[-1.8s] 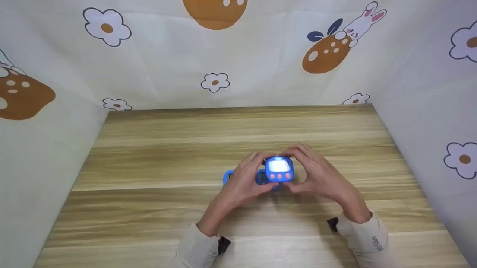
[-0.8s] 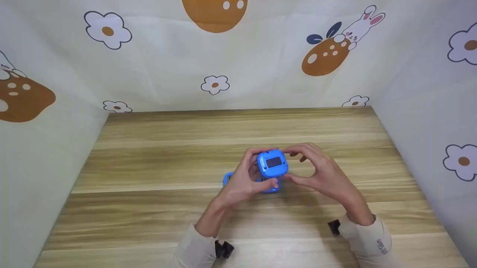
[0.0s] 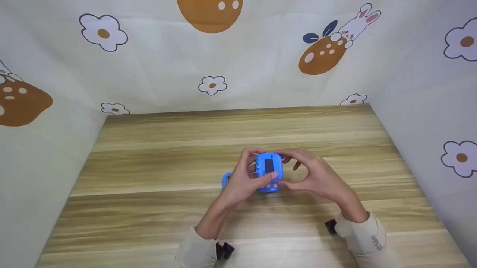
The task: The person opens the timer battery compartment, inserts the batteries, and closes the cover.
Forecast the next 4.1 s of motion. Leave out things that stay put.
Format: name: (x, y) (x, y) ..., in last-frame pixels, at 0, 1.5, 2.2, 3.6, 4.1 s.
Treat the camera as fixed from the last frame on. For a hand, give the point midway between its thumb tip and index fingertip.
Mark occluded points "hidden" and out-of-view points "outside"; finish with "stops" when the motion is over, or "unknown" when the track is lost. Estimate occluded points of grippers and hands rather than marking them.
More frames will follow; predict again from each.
blue digital timer: (269, 167) (264, 175) (264, 176) (266, 170) (269, 169)
blue battery cover: (279, 167) (275, 175) (276, 176) (308, 180) (308, 180)
small black battery: hidden (337, 182) (337, 182) (337, 182) (322, 175)
right hand: (275, 171) (270, 178) (270, 178) (316, 183) (320, 180)

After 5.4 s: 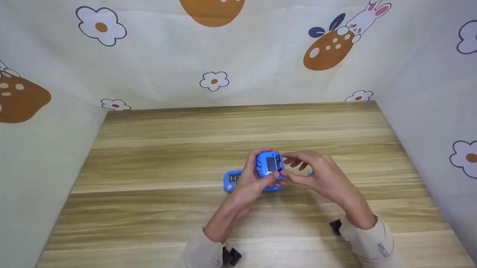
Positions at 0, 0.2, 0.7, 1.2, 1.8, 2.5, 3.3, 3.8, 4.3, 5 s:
blue digital timer: (270, 165) (269, 166) (275, 170) (273, 170) (273, 168) (271, 169) (269, 168) (270, 169) (272, 166) (271, 175)
blue battery cover: (309, 174) (309, 174) (309, 174) (313, 180) (289, 168) (283, 169) (281, 167) (282, 168) (282, 171) (273, 184)
left hand: (271, 163) (270, 163) (276, 172) (275, 171) (275, 168) (275, 168) (271, 164) (273, 165) (272, 164) (272, 178)
right hand: (279, 168) (277, 168) (301, 172) (309, 182) (285, 165) (279, 167) (281, 169) (281, 173) (282, 165) (279, 178)

